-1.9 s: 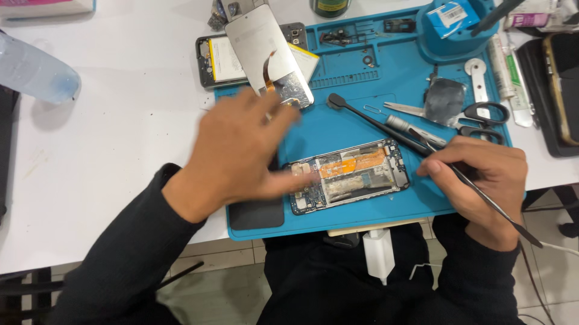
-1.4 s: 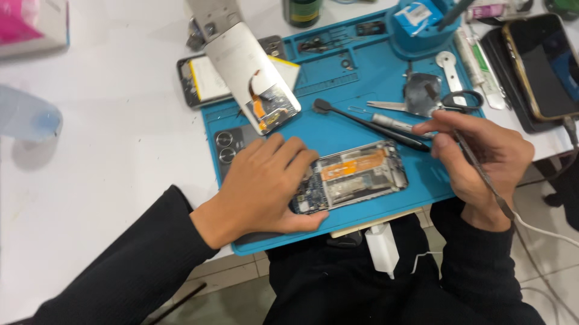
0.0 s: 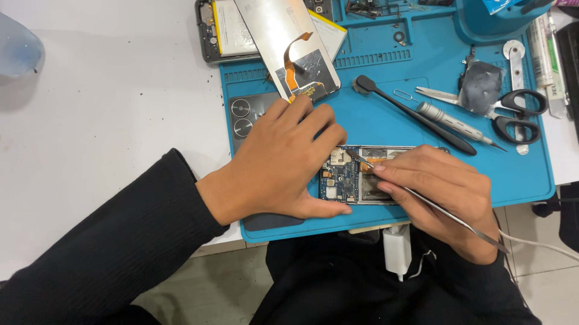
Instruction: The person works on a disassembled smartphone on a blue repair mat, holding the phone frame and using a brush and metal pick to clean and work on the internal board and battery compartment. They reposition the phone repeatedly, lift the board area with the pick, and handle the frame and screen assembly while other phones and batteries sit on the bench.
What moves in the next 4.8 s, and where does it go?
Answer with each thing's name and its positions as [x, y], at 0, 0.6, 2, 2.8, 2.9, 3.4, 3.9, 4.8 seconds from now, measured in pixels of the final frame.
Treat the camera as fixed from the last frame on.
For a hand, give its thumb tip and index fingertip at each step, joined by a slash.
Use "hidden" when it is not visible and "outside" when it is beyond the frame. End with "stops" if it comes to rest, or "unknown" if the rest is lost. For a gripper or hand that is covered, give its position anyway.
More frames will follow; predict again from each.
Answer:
double-ended metal pick: [430, 202] [447, 206] [450, 208] [443, 210] [436, 207] [429, 204] [424, 206] [449, 179]
left hand: [349, 211]/[329, 143] [346, 215]/[339, 147] [344, 219]/[334, 152] [345, 217]/[349, 137] [344, 215]/[351, 137] stops
right hand: [380, 183]/[380, 164] [389, 188]/[393, 165] [389, 190]/[389, 167] [389, 193]/[387, 167] [382, 190]/[381, 166] [377, 183]/[372, 163] [369, 185]/[367, 157] [414, 155]/[411, 136]

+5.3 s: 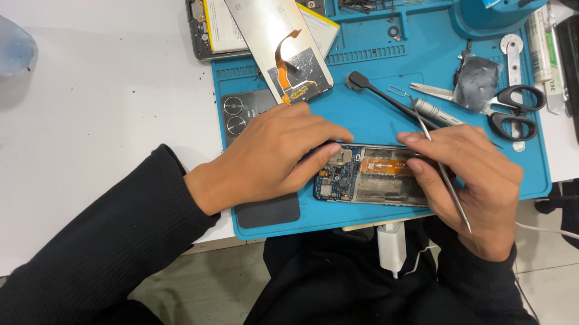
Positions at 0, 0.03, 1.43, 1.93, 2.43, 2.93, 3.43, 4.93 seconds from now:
double-ended metal pick: [443, 173] [446, 174] [449, 203] [470, 192] [462, 197] [460, 198] [458, 152] [467, 107]
left hand: [333, 153]/[346, 138] [332, 151]/[345, 138] [340, 148]/[333, 144] [341, 141]/[332, 138] [342, 139]/[331, 135] [342, 140]/[331, 134] [342, 143]/[331, 136] [337, 211]/[350, 129]
right hand: [410, 156]/[413, 137] [410, 156]/[414, 137] [400, 182]/[408, 166] [407, 179]/[410, 159] [396, 183]/[401, 169] [390, 178]/[396, 164] [403, 153]/[398, 147] [414, 117]/[404, 120]

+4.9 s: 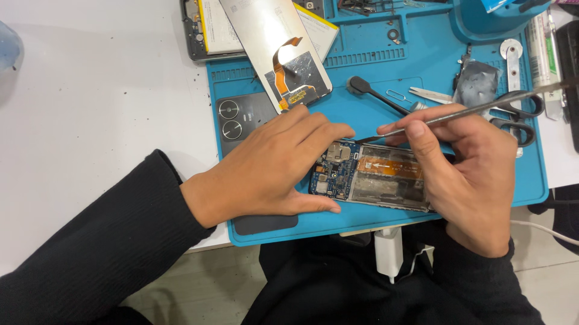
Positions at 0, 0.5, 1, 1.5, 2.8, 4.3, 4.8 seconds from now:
double-ended metal pick: [466, 112] [458, 100] [458, 219] [458, 224] [417, 267] [423, 259] [411, 264]
left hand: [334, 215]/[347, 132] [335, 212]/[342, 133] [334, 210]/[343, 132] [323, 208]/[349, 139] [321, 206]/[342, 138] stops
right hand: [413, 121]/[402, 124] [404, 115]/[396, 120] [388, 217]/[393, 198] [374, 221]/[376, 203] [369, 239]/[365, 218] [364, 234]/[362, 214] [373, 243]/[362, 227]

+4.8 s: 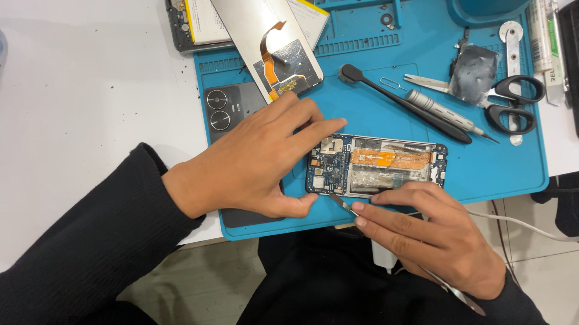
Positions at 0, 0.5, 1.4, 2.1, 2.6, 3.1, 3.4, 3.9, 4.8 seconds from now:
disassembled phone frame with blue board and orange flex cable: [376, 167] [375, 168] [376, 169] [375, 168] [375, 168] [375, 167] [376, 168] [377, 168] [381, 148]
double-ended metal pick: [409, 255] [414, 253] [449, 214] [448, 211] [443, 216] [441, 215] [441, 214] [479, 210] [460, 145]
left hand: [313, 199]/[338, 122] [312, 198]/[336, 135] [318, 199]/[344, 132] [319, 200]/[337, 135] [318, 202]/[335, 140] [317, 204]/[337, 128] [317, 202]/[337, 126] [320, 202]/[325, 125] [327, 174]/[336, 97]
right hand: [371, 235]/[359, 219] [367, 233]/[361, 216] [399, 200]/[398, 185] [396, 201]/[389, 184] [390, 206]/[384, 183] [387, 208]/[383, 187] [388, 205]/[384, 185] [412, 198]/[412, 178] [420, 118]/[412, 105]

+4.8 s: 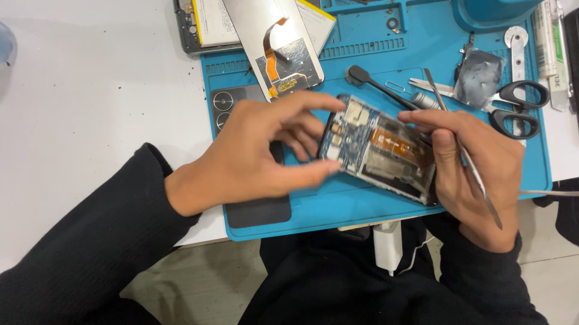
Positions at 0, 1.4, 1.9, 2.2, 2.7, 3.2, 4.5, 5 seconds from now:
disassembled phone frame with blue board and orange flex cable: [385, 151] [372, 152] [373, 153] [373, 154] [375, 154] [376, 154] [379, 160] [380, 158]
double-ended metal pick: [463, 149] [472, 177] [474, 176] [474, 175] [472, 145] [470, 110] [474, 73] [471, 93]
left hand: [331, 176]/[341, 100] [335, 134]/[343, 104] [336, 137]/[344, 104] [337, 138]/[344, 107] [335, 139]/[348, 104] [335, 139]/[347, 102] [331, 144]/[350, 99] [329, 144]/[345, 102]
right hand: [424, 121]/[416, 108] [406, 151]/[412, 123] [415, 150]/[423, 122] [408, 148]/[415, 120] [434, 123]/[423, 110] [464, 94]/[430, 101] [466, 55]/[422, 78] [471, 76]/[431, 93]

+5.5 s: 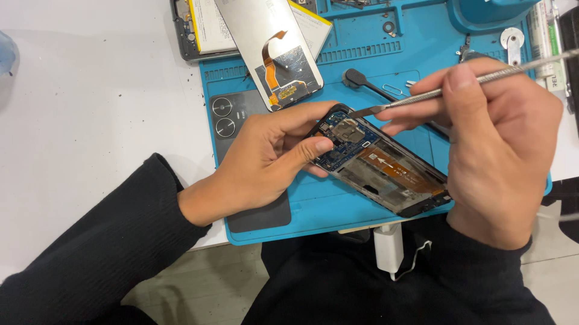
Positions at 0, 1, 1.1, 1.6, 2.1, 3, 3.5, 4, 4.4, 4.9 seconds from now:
disassembled phone frame with blue board and orange flex cable: [378, 162] [365, 165] stops
double-ended metal pick: [470, 81] [460, 104] [459, 103] [468, 113] [473, 162] [453, 208] [468, 188] [478, 122] [480, 132] [455, 218]
left hand: [327, 145]/[343, 103] [317, 184]/[331, 110] [313, 175]/[327, 109] [313, 172]/[325, 109] [313, 174]/[324, 109] [324, 200]/[341, 109] [320, 202]/[339, 114] [320, 203]/[341, 115] [320, 202]/[342, 114] [318, 212]/[342, 113]
right hand: [458, 70]/[423, 92] [430, 94]/[402, 98] [429, 90]/[401, 95] [437, 98]/[412, 96] [434, 144]/[420, 131] [387, 176]/[390, 148] [404, 161]/[400, 132] [455, 110]/[421, 112] [474, 123]/[434, 120] [389, 219]/[382, 182]

